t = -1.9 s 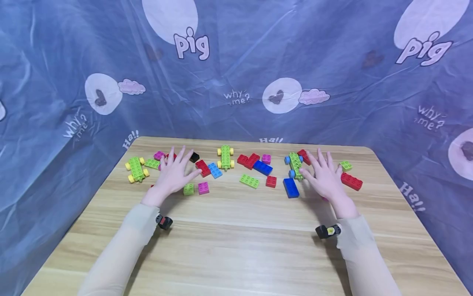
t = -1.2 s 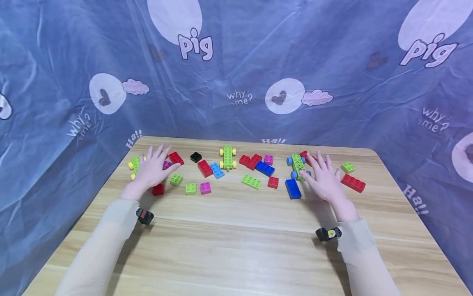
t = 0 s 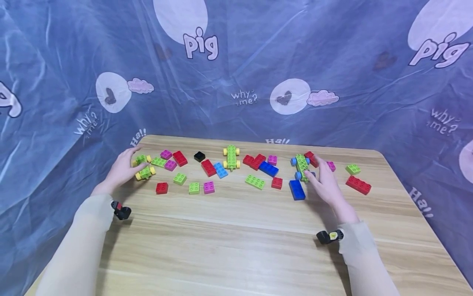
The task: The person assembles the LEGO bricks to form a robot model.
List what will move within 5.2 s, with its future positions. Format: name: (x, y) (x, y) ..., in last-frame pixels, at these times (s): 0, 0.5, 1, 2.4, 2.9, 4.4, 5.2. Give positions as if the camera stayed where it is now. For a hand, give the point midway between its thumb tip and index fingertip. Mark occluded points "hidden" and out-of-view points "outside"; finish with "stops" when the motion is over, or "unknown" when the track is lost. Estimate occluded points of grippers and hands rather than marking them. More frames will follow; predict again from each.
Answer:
green car base with yellow wheels: (143, 167) (143, 167) (144, 166) (145, 165) (145, 166) (165, 145) (217, 170)
left hand: (145, 155) (145, 161) (146, 161) (146, 167) (147, 167) (168, 147) (223, 173)
right hand: (317, 163) (315, 166) (314, 170) (311, 173) (311, 174) (290, 169) (262, 182)

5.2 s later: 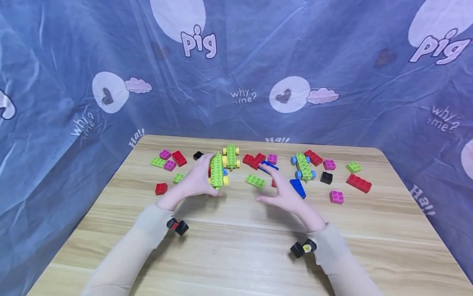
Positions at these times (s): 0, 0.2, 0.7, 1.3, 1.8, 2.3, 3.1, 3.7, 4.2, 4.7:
green car base with yellow wheels: (217, 171) (229, 180) (242, 196) (244, 206) (246, 211) stops
left hand: (223, 173) (234, 183) (248, 199) (250, 209) (251, 215) (249, 217) (238, 200) (218, 184) stops
right hand: (263, 181) (259, 185) (254, 197) (252, 205) (251, 212) stops

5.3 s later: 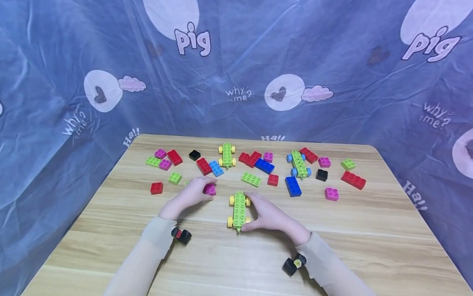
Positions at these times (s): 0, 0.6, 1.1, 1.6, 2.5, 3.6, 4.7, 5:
magenta square brick: (210, 190) (209, 190) (217, 189) (233, 195) (239, 200) stops
left hand: (219, 190) (217, 191) (225, 190) (241, 197) (248, 203) stops

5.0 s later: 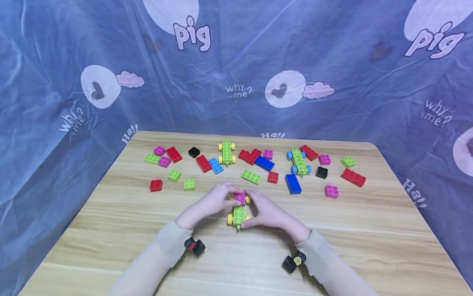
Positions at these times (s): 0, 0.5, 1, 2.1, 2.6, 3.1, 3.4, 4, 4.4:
right hand: (246, 208) (246, 208) (246, 208) (256, 199) (259, 180) (256, 180) (257, 179) (255, 180) (253, 181)

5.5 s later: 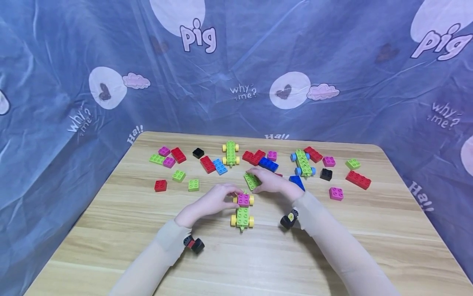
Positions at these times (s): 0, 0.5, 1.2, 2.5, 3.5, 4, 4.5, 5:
flat green rectangular brick: (251, 182) (254, 177) (251, 180) (243, 197) stops
right hand: (254, 183) (256, 178) (252, 181) (243, 199) stops

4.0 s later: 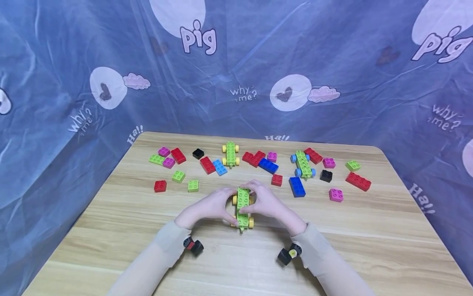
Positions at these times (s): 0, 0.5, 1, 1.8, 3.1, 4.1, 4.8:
left hand: (244, 210) (244, 210) (244, 210) (244, 210) (247, 200) stops
right hand: (243, 200) (243, 201) (243, 201) (243, 201) (268, 177) (280, 179) (276, 182)

